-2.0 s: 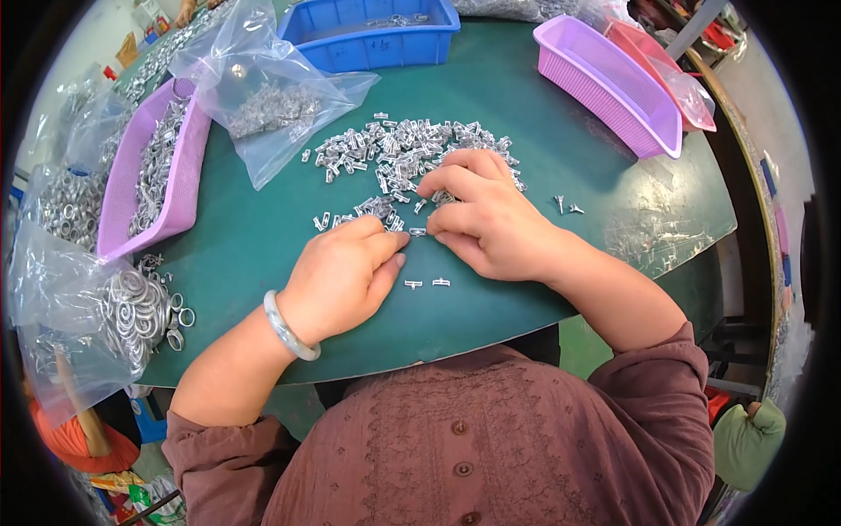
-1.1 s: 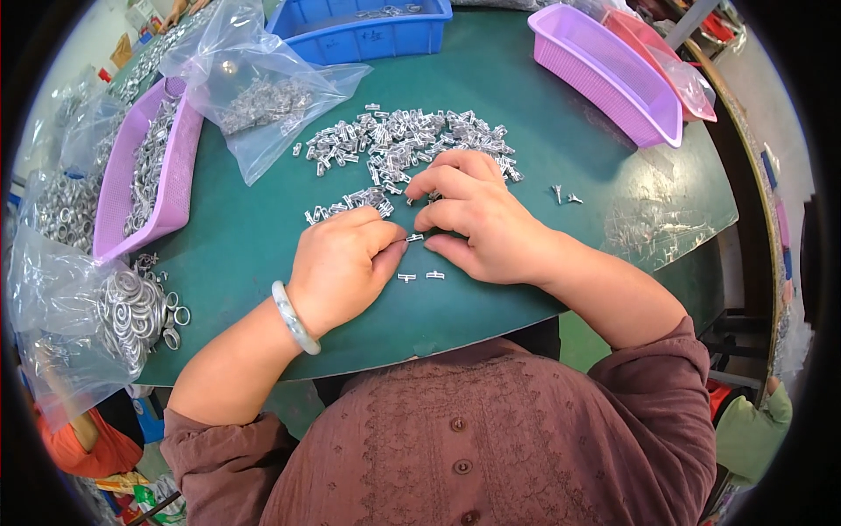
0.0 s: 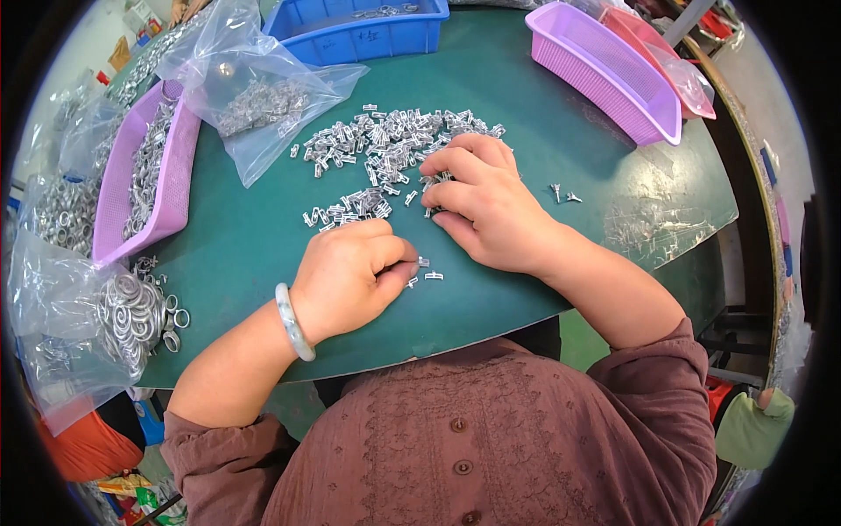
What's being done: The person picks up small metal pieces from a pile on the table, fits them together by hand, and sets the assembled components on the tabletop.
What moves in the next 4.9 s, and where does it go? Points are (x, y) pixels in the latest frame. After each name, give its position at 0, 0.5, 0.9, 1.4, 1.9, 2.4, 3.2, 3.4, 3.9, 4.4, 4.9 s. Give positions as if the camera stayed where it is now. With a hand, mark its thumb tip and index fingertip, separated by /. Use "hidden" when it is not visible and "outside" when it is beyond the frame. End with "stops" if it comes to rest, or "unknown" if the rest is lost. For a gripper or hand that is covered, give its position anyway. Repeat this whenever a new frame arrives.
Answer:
small silver metal piece: (428, 212) (425, 211) (419, 223) (418, 235) (415, 234) (415, 233) (413, 240) (414, 224) (414, 212) stops
left hand: (405, 265)/(406, 258) (397, 255)/(400, 251) (394, 250)/(396, 242) (393, 249)/(395, 236) (391, 250)/(394, 236) (396, 248)/(396, 237) (400, 247)/(397, 241) (403, 232)/(401, 229) (403, 223)/(402, 217) (406, 217)/(406, 215) (404, 211)/(409, 212)
right hand: (444, 214)/(435, 209) (427, 231)/(436, 210) (432, 227)/(433, 215) (444, 226)/(436, 221) (431, 234)/(431, 228) (430, 231)/(433, 228) (429, 244)/(430, 236) (427, 230)/(430, 225) (427, 219)/(433, 215) stops

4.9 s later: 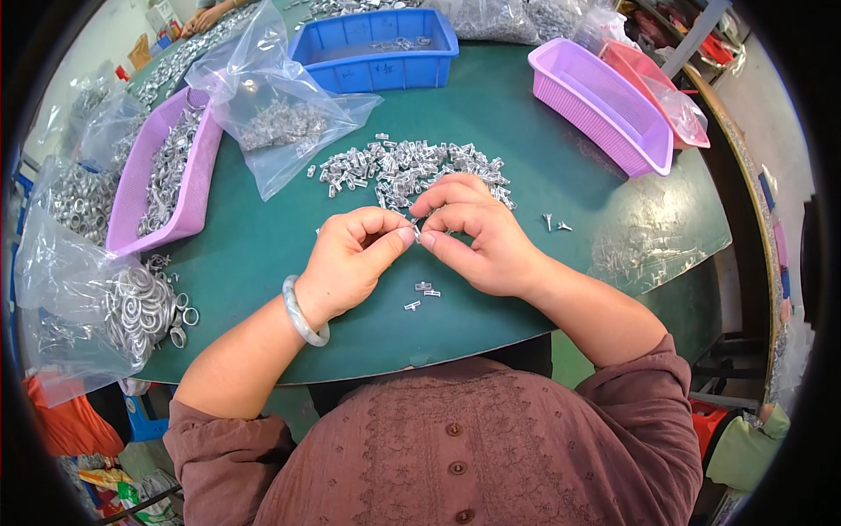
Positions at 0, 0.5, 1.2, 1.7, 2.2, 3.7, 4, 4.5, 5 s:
small silver metal piece: (417, 234) (421, 248) (423, 276) stops
small silver metal piece: hidden hidden (412, 221) (418, 250) (414, 252) (426, 278) stops
left hand: (408, 233)/(413, 234) (409, 244)/(410, 248) (407, 280)/(412, 272) (393, 264)/(393, 247) (399, 263)/(399, 249) (387, 255)/(393, 248) (388, 256)/(398, 243) (399, 263)/(397, 252) (402, 270)/(404, 262)
right hand: (426, 240)/(433, 239) (427, 253)/(433, 247) (425, 226)/(419, 217) (437, 246)/(432, 236) (425, 254)/(425, 246) (432, 247)/(425, 239) (427, 253)/(428, 247) (425, 252)/(428, 248) (441, 243)/(439, 231)

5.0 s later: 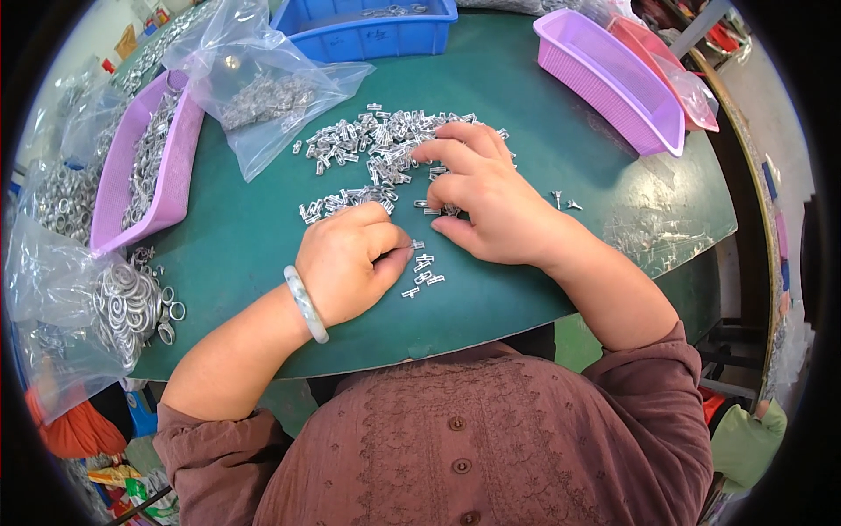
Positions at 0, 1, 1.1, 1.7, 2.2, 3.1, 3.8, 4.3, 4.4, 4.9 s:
small silver metal piece: (420, 204) (414, 233) (414, 233) (418, 251) (418, 251) hidden hidden hidden hidden hidden
small silver metal piece: hidden hidden hidden (421, 219) (414, 228) (420, 251) (421, 260) stops
small silver metal piece: hidden hidden hidden hidden hidden (427, 219) (417, 226) (417, 226) (416, 227) (413, 234)
left hand: (399, 251)/(401, 243) (398, 243)/(397, 236) (398, 243)/(397, 236) (395, 254)/(402, 246) (400, 241)/(397, 229) (397, 250)/(405, 242) (385, 238)/(395, 229) (384, 236)/(393, 226) (384, 237)/(394, 226) (399, 242)/(400, 233)
right hand: (441, 221)/(438, 208) (430, 230)/(427, 218) (432, 228)/(428, 214) (434, 222)/(427, 211) (426, 228)/(423, 224) (447, 226)/(431, 207) (425, 231)/(422, 215) stops

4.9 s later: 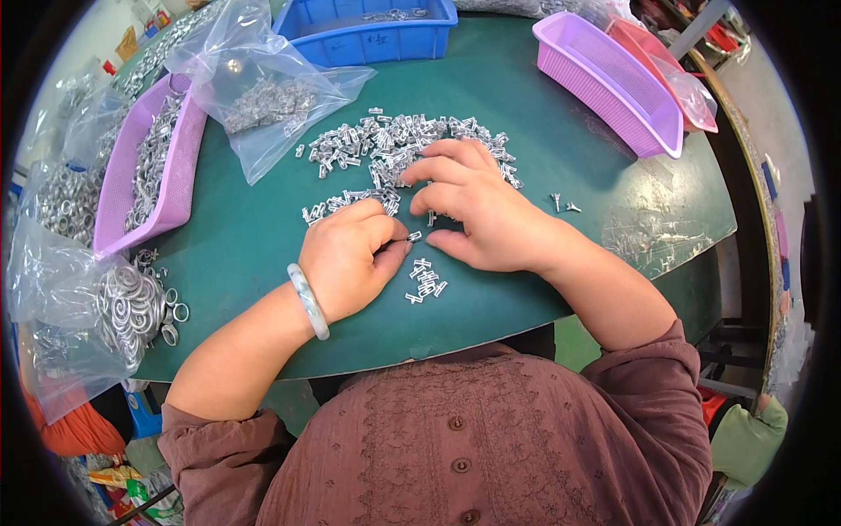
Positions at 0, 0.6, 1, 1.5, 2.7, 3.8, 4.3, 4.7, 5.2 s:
small silver metal piece: (414, 237) (427, 255) (427, 255) (427, 255) hidden hidden hidden hidden hidden
small silver metal piece: (431, 220) (431, 220) (423, 235) (415, 238) (428, 256) hidden hidden hidden hidden
small silver metal piece: hidden hidden hidden hidden (415, 233) (427, 255) stops
left hand: (400, 245)/(401, 236) (394, 252)/(403, 243) (397, 246)/(401, 233) (401, 249)/(401, 238) (399, 243)/(397, 226) (401, 261)/(408, 254) (410, 245)/(405, 237) (403, 232)/(398, 234) (398, 227)/(393, 227)

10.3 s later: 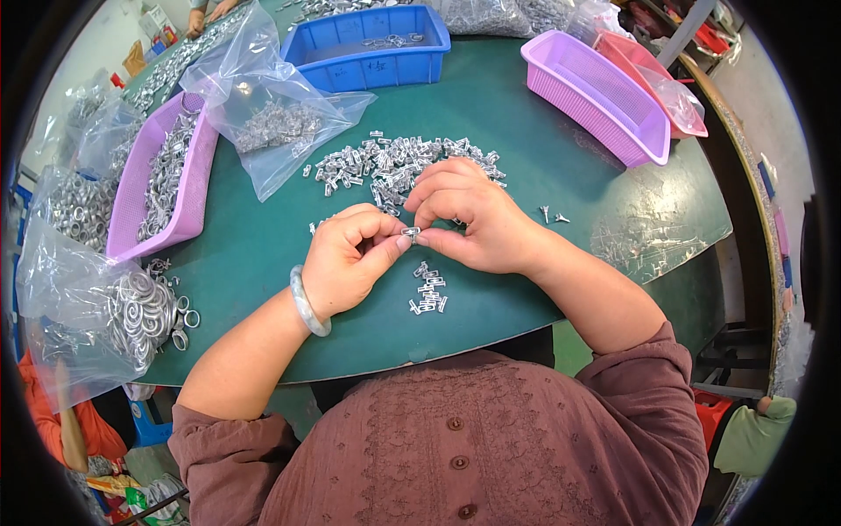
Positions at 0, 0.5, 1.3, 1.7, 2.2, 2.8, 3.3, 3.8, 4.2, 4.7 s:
small silver metal piece: (411, 233) (410, 234) (419, 254) (422, 269) stops
small silver metal piece: hidden hidden hidden hidden hidden hidden hidden (411, 227) (412, 212) (418, 203)
left hand: (405, 243)/(399, 243) (403, 242)/(399, 242) (405, 266)/(408, 258) (398, 263)/(395, 258) (400, 246)/(402, 238) (396, 243)/(395, 239) (393, 232)/(391, 233) (394, 232)/(392, 233) (396, 235)/(394, 232) (403, 258)/(403, 247)
right hand: (424, 237)/(430, 231) (423, 241)/(428, 231) (435, 232)/(431, 224) (420, 242)/(416, 228) (421, 244)/(424, 237) (427, 236)/(426, 232) (423, 235)/(423, 228) (422, 229)/(419, 222) (424, 221)/(422, 214) (429, 209)/(433, 204)

